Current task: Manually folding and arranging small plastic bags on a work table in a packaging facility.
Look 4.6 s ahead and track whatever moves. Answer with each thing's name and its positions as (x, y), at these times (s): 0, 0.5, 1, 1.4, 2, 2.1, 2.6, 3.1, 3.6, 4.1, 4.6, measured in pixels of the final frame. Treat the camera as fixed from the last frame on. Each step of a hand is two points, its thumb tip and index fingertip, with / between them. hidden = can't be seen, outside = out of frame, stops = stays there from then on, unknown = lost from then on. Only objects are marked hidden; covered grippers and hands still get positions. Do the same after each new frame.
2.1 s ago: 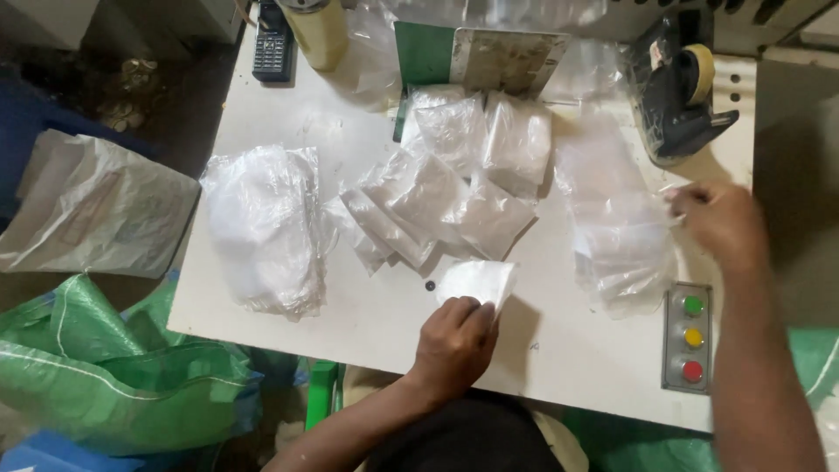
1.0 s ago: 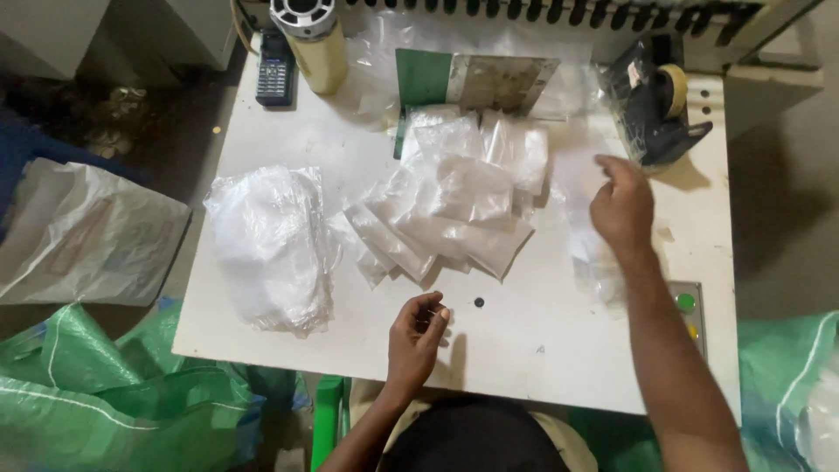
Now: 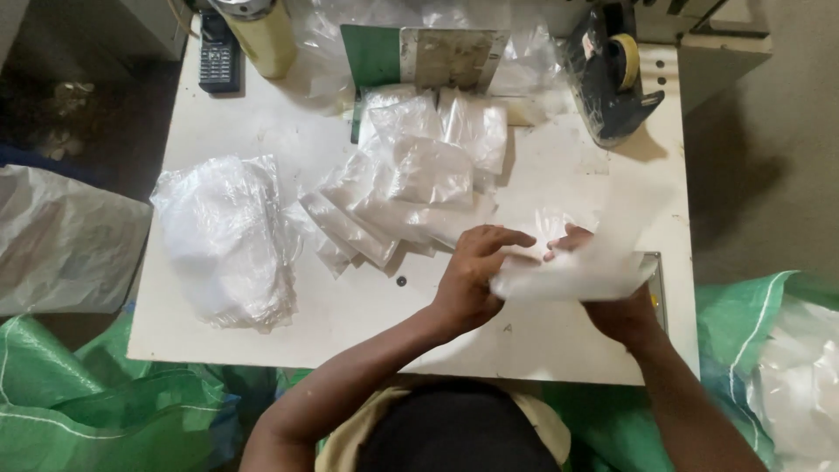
bundle of clear plastic bags: (574, 269) (526, 264) (511, 268) (518, 292) (523, 303) (521, 311) (640, 326) (529, 323) (574, 321) (536, 307) (550, 282)
single clear plastic bag: hidden hidden hidden hidden (230, 245) (229, 251) (524, 304) (536, 291) (521, 274) (523, 280) (543, 264)
left hand: (522, 276)/(526, 268) (491, 276)/(486, 258) (510, 292)/(485, 278) (507, 303)/(494, 292) (215, 280)/(212, 284) (211, 283)/(206, 285) (475, 269)/(509, 290) (495, 277)/(485, 280) (480, 292)/(478, 285) (500, 288)/(509, 277) (544, 283)/(545, 280)
right hand: (553, 283)/(542, 277) (531, 319)/(574, 271) (517, 288)/(514, 282) (520, 303)/(514, 288) (522, 310)/(528, 284) (523, 309)/(521, 291) (617, 335)/(646, 321) (561, 361)/(525, 316) (575, 329)/(561, 301) (540, 309)/(536, 282) (553, 294)/(553, 280)

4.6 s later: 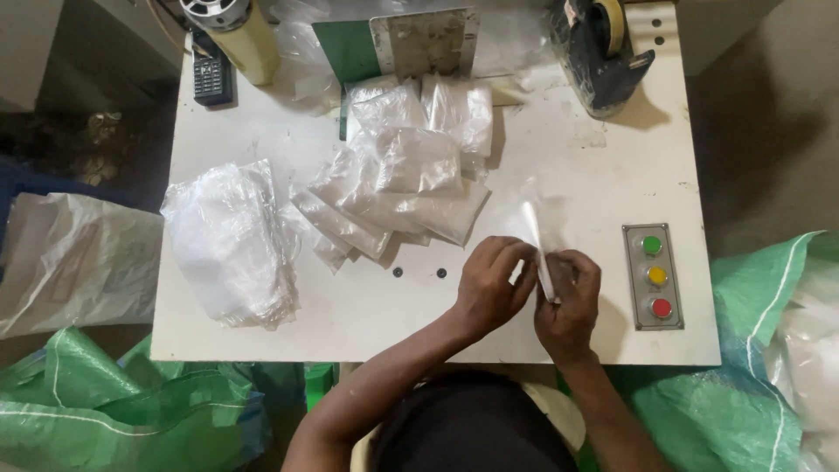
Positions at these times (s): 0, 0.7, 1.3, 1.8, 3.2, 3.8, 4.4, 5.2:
bundle of clear plastic bags: (539, 256) (514, 282) (505, 271) (509, 307) (413, 288) (452, 268) (489, 297) (412, 131)
single clear plastic bag: (535, 239) (513, 282) (514, 269) (511, 301) (412, 287) (451, 267) (489, 297) (412, 131)
left hand: (535, 258)/(535, 255) (513, 317)/(518, 278) (508, 293)/(501, 250) (480, 275)/(488, 280) (402, 295)/(398, 294) (465, 282)/(469, 290) (455, 274)/(460, 278) (239, 77)/(277, 122)
right hand: (547, 269)/(545, 255) (568, 268)/(544, 259) (490, 238)/(498, 199) (534, 318)/(534, 289) (670, 43)/(649, 55) (561, 196)/(557, 206) (488, 310)/(490, 290) (533, 75)/(535, 90)

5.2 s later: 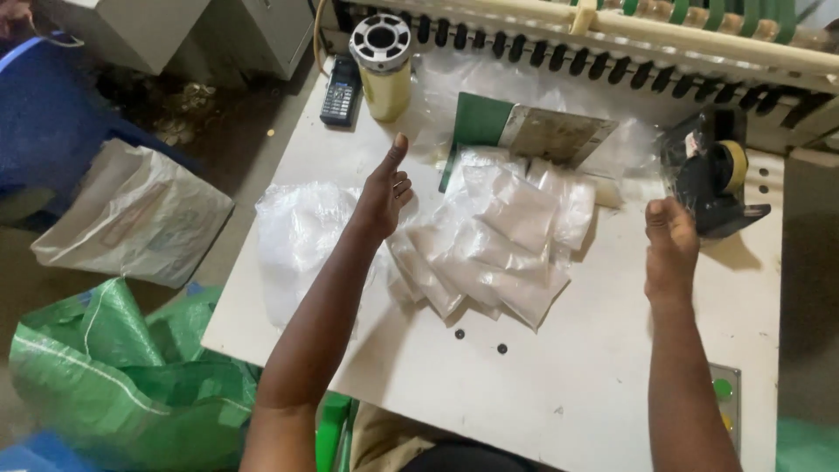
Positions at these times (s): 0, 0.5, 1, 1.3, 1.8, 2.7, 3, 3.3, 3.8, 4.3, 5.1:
bundle of clear plastic bags: (443, 92) (465, 72) (439, 70) (418, 120) (538, 383) (565, 352) (533, 465) (519, 470) outside (533, 412) (567, 375)
bundle of clear plastic bags: (629, 144) (618, 134) (627, 149) (631, 230) (637, 282) stops
left hand: (402, 129)/(397, 162) (435, 33)/(441, 85) (458, 93)/(436, 99) (402, 165)/(398, 155) (534, 346)/(529, 334) (566, 361)/(536, 341) outside/(502, 464) (476, 453)/(492, 457) outside/(570, 455) (450, 321)/(489, 343) (558, 365)/(559, 368)
right hand: (657, 197)/(650, 208) (623, 122)/(634, 149) (629, 170)/(640, 152) (646, 288)/(618, 252) (560, 373)/(560, 348) (555, 368)/(566, 349) outside outside/(523, 451) outside (571, 420)/(564, 404) (573, 389)/(582, 364)

